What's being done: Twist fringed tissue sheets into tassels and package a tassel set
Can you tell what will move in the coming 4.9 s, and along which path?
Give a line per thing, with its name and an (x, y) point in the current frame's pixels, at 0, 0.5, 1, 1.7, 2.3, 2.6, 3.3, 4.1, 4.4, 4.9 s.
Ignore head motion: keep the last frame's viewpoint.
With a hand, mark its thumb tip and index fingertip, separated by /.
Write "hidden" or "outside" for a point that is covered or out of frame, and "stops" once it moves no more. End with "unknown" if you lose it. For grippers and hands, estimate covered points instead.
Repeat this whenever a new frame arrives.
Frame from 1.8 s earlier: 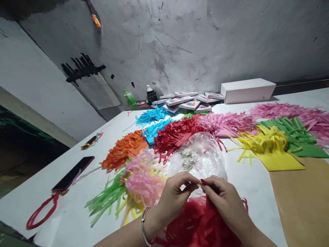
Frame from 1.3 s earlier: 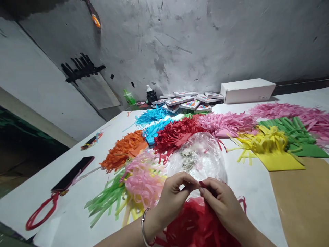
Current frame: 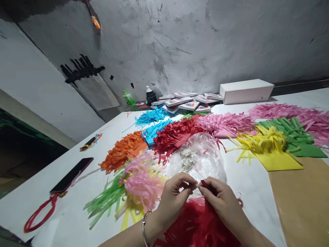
red tissue tassel: (197, 221) (197, 221) (196, 220) (193, 221) (193, 222) (193, 222) (189, 221) (190, 224) (188, 230) (142, 203)
left hand: (191, 188)/(196, 186) (191, 189)/(199, 187) (195, 181)/(193, 178) (199, 185)/(195, 190) (202, 187)/(197, 192) (202, 189)/(197, 194) (193, 191)/(197, 200) (187, 189)/(190, 194) (192, 198)/(193, 204) (116, 193)/(112, 182)
right hand: (199, 186)/(199, 192) (198, 184)/(198, 192) (202, 181)/(199, 191) (198, 194)/(199, 208) (198, 194)/(197, 207) (200, 193)/(201, 207) (198, 196)/(201, 209) (199, 196)/(200, 207) (198, 202)/(195, 207) (192, 227)/(178, 223)

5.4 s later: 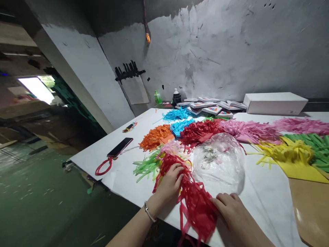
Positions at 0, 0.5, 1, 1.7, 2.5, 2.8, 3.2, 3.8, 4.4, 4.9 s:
red fringed tissue sheet: (199, 209) (233, 207) (234, 214) (244, 224) (241, 227) (236, 227) (243, 226) (248, 229) (247, 228) (245, 233)
left hand: (181, 173)/(186, 169) (233, 225)/(233, 207) (236, 231)/(237, 235) (229, 233)/(237, 241) (229, 229)/(239, 232) (194, 190)/(199, 188) (234, 240)/(242, 228) (234, 243)/(244, 240) outside/(243, 244) (238, 224)/(243, 210)
right hand: (221, 211)/(211, 207) (247, 212)/(242, 206) (259, 237)/(239, 223) outside/(241, 229) outside/(248, 244) outside/(249, 243) outside outside/(278, 240) (270, 226)/(270, 225) (254, 228)/(248, 211)

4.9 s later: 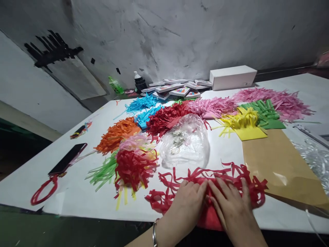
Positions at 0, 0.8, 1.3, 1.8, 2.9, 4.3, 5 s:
red fringed tissue sheet: (209, 202) (203, 202) (206, 200) (207, 196) (204, 190) (196, 200) (199, 199)
left hand: (203, 197)/(207, 183) (187, 172)/(185, 162) (207, 226)/(212, 212) (192, 202)/(199, 204) (196, 194)/(198, 183) (192, 197)/(194, 202) (187, 198)/(190, 202)
right hand: (215, 195)/(210, 183) (215, 201)/(213, 184) (213, 205)/(214, 186) (224, 210)/(216, 208) (214, 198)/(207, 199) (202, 198)/(199, 207) (212, 189)/(215, 198)

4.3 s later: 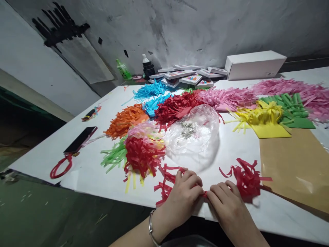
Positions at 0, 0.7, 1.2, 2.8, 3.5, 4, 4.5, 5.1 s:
red fringed tissue sheet: (205, 194) (208, 193) (205, 193) (195, 202) (194, 172) (193, 161) (192, 157) (189, 165)
small metal ring: hidden hidden hidden hidden hidden (185, 135) (188, 136) (184, 142)
left hand: (201, 190)/(203, 195) (196, 191)/(199, 195) (202, 193)/(202, 196) (198, 204)/(193, 200) (174, 144)/(178, 138) (181, 140)/(185, 141) (187, 136)/(189, 137) (183, 144)/(185, 142)
right hand: (213, 193)/(209, 201) (223, 185)/(225, 194) (214, 193)/(211, 202) unknown

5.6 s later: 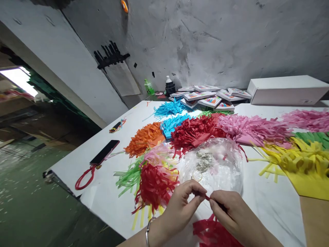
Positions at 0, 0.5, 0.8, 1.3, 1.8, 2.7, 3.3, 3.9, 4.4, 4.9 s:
red fringed tissue sheet: (211, 230) (210, 231) (210, 232) (210, 230) (210, 228) (205, 232) (202, 226) (204, 226) (201, 222) (127, 216)
left hand: (204, 196)/(207, 196) (202, 200)/(206, 199) (202, 201)/(206, 200) (206, 200)/(202, 200) (202, 199)/(202, 199) (194, 206)/(201, 209) (192, 202)/(200, 202) (195, 198)/(197, 204) (195, 199)/(194, 204) (120, 167)/(123, 159)
right hand: (209, 200)/(221, 215) (208, 200)/(208, 211) (207, 204)/(204, 208) (208, 203)/(201, 201) (208, 202)/(202, 196) (203, 206)/(202, 214) (203, 202)/(201, 209) (201, 201)/(200, 205) (199, 207)/(199, 211) (208, 190)/(203, 186)

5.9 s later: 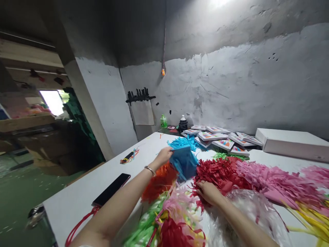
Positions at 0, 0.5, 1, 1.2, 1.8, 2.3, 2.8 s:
blue fringed tissue sheets: (183, 161) (197, 193) outside outside outside outside outside
right hand: (194, 190)/(194, 185) (228, 203)/(229, 200) (239, 212)/(238, 206) outside outside outside outside

